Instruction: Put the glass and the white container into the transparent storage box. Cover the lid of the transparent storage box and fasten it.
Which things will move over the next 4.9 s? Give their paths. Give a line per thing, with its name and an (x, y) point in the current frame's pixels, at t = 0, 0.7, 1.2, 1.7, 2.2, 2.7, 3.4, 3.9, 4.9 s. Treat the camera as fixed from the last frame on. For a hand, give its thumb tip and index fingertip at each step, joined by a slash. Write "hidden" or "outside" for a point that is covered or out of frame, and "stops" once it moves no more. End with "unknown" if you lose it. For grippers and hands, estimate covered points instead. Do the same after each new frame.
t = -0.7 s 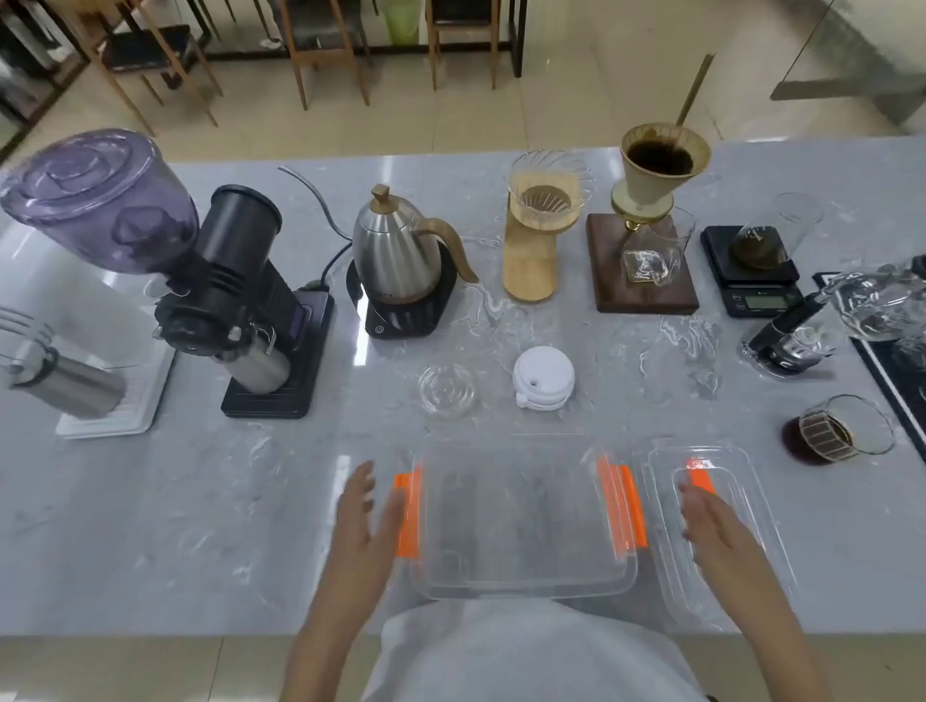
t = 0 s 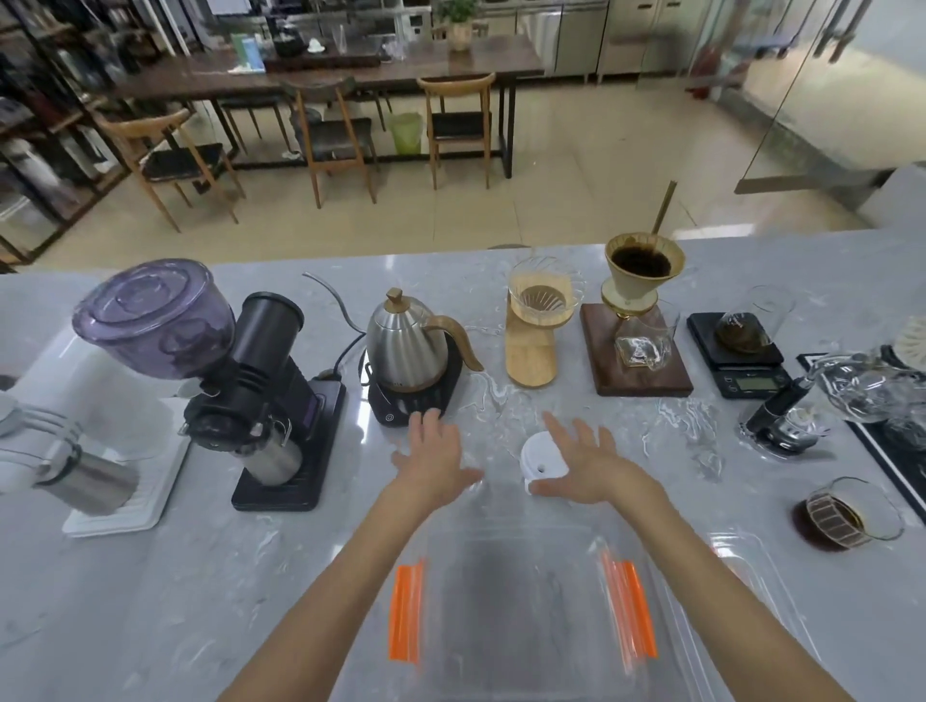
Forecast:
small clear glass: (466, 472) (440, 489) (411, 507) hidden hidden hidden (523, 599) stops
round white container: (544, 460) (540, 460) (717, 532) (548, 610) (543, 613) (540, 613) (595, 604) stops
transparent lid with orange handle: (745, 615) (745, 615) (745, 615) (745, 615) (745, 615) (745, 615) (760, 649) (662, 550) (557, 564)
left hand: (479, 467)/(449, 439) (461, 495)/(459, 462) (435, 545)/(391, 513) (486, 617)/(483, 566) (490, 638)/(483, 568) (492, 630)/(478, 582) (434, 556)/(426, 518) (455, 529)/(448, 497) (479, 540)/(450, 512)
right hand: (531, 485)/(550, 413) (519, 474)/(522, 434) (727, 544)/(715, 488) (537, 666)/(512, 581) (547, 645)/(517, 575) (535, 646)/(517, 565) outside (756, 609)/(781, 558) (645, 537)/(676, 504)

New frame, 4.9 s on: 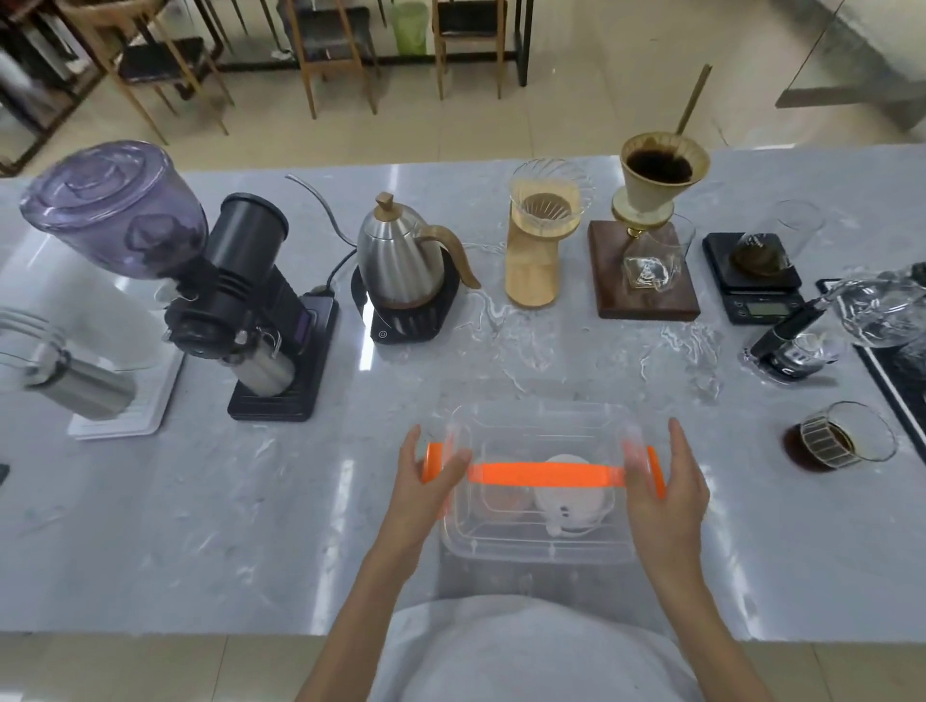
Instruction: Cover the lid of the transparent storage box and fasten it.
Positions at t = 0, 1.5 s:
small clear glass: (501, 492) (501, 447)
round white container: (570, 494) (567, 450)
transparent storage box with orange latches: (541, 489) (543, 435)
transparent lid with orange handle: (543, 475) (540, 420)
left hand: (466, 451)/(440, 425) (480, 489)/(438, 421)
right hand: (632, 452)/(667, 423) (629, 476)/(637, 430)

